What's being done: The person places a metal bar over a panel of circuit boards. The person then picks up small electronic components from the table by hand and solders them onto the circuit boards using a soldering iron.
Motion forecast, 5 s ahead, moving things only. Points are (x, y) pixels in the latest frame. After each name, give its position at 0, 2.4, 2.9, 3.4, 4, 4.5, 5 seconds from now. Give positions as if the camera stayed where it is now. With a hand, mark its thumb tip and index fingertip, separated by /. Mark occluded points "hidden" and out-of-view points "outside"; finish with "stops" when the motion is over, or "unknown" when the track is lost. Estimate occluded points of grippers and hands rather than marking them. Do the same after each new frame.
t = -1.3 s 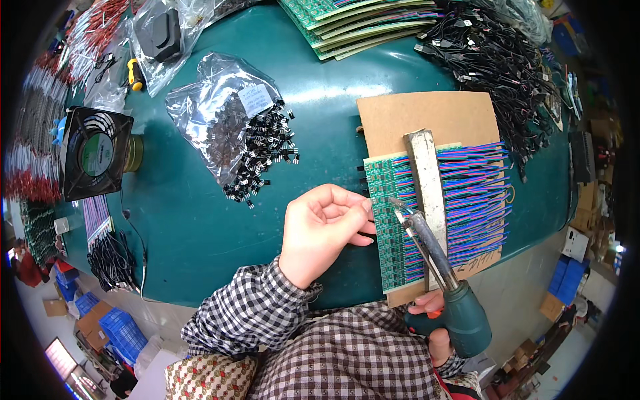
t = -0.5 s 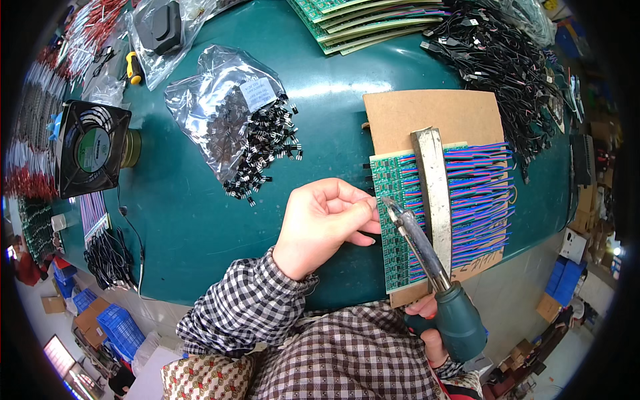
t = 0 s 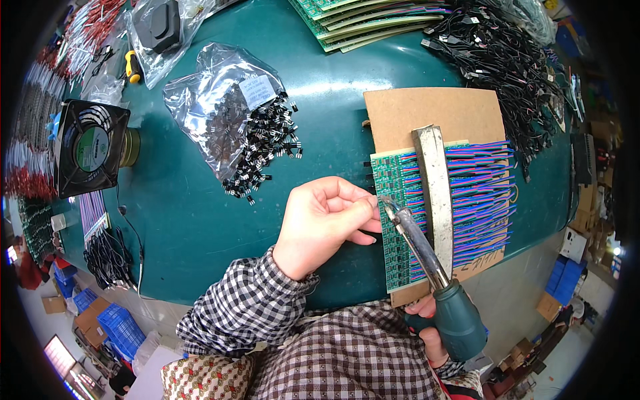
green soldering gun: (446, 289) (456, 293) (453, 292) (451, 292) (450, 291) (457, 293) (462, 293)
right hand: (415, 331)/(422, 312) (424, 339)/(429, 314) (426, 339)/(430, 310) (422, 336)/(425, 315) (420, 337)/(426, 311) (427, 339)/(430, 315) (435, 340)/(437, 311)

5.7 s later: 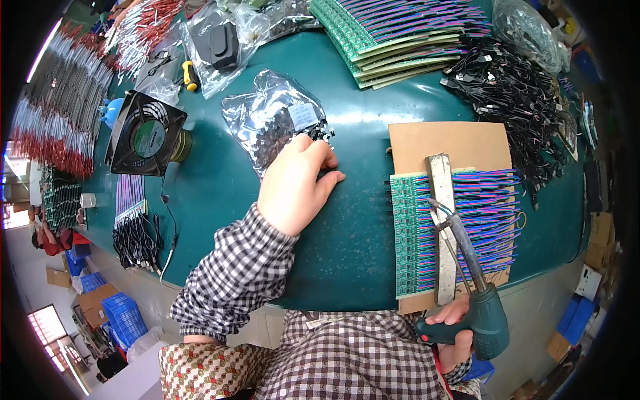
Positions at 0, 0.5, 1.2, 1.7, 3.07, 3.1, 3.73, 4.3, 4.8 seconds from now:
green soldering gun: (482, 291) (486, 291) (488, 257) (477, 278) (458, 309) (458, 309) (453, 306) (452, 308) (456, 310)
small black electronic component: hidden hidden (426, 287) (421, 302) (394, 225) (394, 225) (394, 224) hidden hidden
left hand: (333, 174)/(326, 162) (328, 183)/(327, 172) (406, 293)/(411, 282) (403, 308)/(414, 296) (389, 221)/(387, 223) stops
right hand: (467, 334)/(455, 312) (471, 333)/(456, 310) (440, 306)/(460, 266) (424, 306)/(440, 297) (428, 339)/(434, 322) (427, 339)/(434, 322) (420, 337)/(430, 323) (420, 339)/(428, 325) (422, 342)/(429, 329)

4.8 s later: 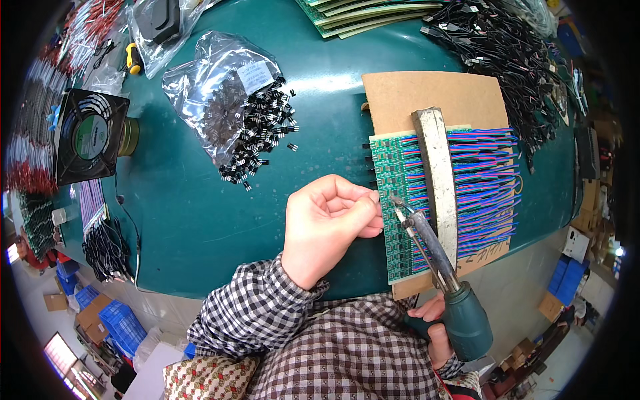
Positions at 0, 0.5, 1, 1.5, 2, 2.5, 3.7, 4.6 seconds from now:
green soldering gun: (456, 290) (459, 290) (476, 284) (478, 283) (492, 275) (483, 248) (482, 286) (451, 290)
small black electronic component: (292, 147) (292, 147) (292, 147) (295, 144) (344, 186) (423, 287) (378, 205) (380, 209)
right hand: (421, 328)/(428, 313) (426, 327)/(432, 310) (455, 323)/(445, 303) (457, 324)/(442, 308) (473, 319)/(456, 280) (425, 292)/(447, 274) (458, 323)/(453, 287) (417, 326)/(426, 310)

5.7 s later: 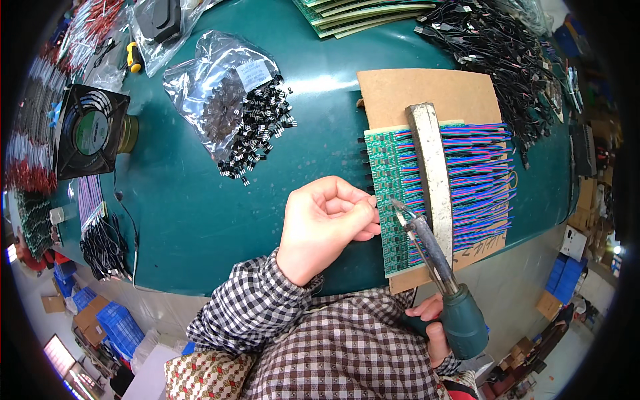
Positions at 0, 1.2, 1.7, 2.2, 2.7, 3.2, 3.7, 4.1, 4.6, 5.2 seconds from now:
green soldering gun: (454, 293) (551, 261) (451, 283) (448, 279) (446, 284) (429, 283) (475, 285) (496, 295) (459, 270) (445, 266)
right hand: (421, 325)/(428, 310) (542, 290)/(533, 259) (431, 318)/(426, 301) (421, 313)/(428, 300) (418, 317)/(427, 302) (404, 314)/(415, 297) (450, 322)/(460, 291) (465, 327)/(474, 299) (440, 305)/(445, 281) (432, 302)/(434, 281)

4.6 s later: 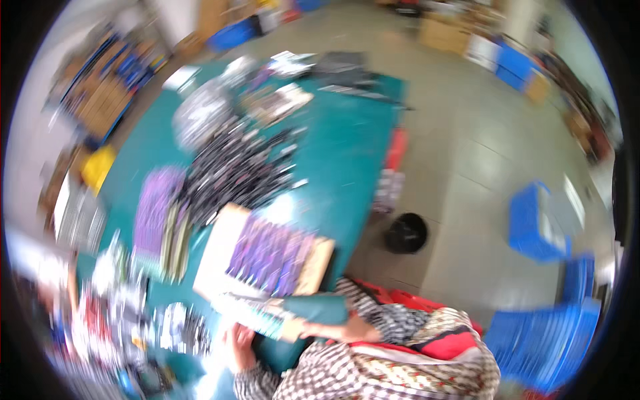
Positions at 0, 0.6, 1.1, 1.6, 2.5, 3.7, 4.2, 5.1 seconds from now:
green soldering gun: (288, 306) (287, 310) (277, 311) (303, 291) (307, 290) (318, 298) (320, 295) (314, 298)
left hand: (229, 327)/(234, 325) (238, 332)/(242, 331) (233, 328)/(238, 328) (245, 327)/(250, 324) outside (245, 340)/(238, 333) (248, 321)/(253, 319) (237, 326)/(239, 320)
right hand: (302, 329)/(293, 316) (300, 331)/(294, 321) (293, 330)/(288, 322) (315, 312)/(307, 306) (324, 315)/(315, 309) (323, 326)/(327, 313) (325, 323)/(329, 312) (318, 326)/(322, 312)

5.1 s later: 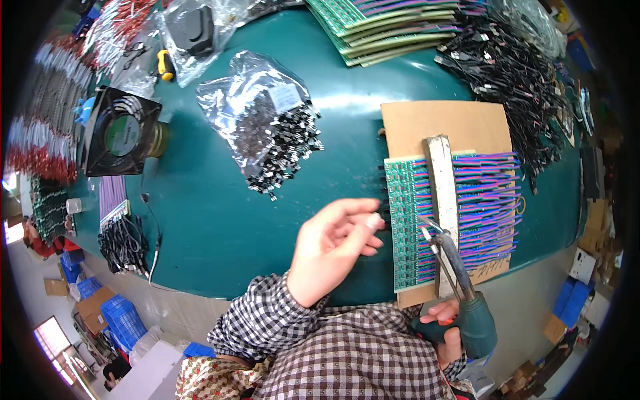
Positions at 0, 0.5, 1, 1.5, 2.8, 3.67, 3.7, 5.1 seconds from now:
green soldering gun: (471, 299) (474, 297) (487, 294) (481, 272) (459, 311) (450, 307) stops
small black electronic component: hidden hidden (380, 230) (429, 301) (390, 232) hidden hidden (392, 232)
left hand: (371, 217)/(373, 207) (313, 151)/(306, 146) (361, 227)/(360, 218) (411, 314)/(421, 301) (385, 229)/(384, 228) unknown
right hand: (452, 330)/(447, 305) (452, 333)/(445, 308) (468, 331)/(458, 298) (426, 308)/(448, 290) (432, 341)/(438, 318) (420, 338)/(427, 325) stops

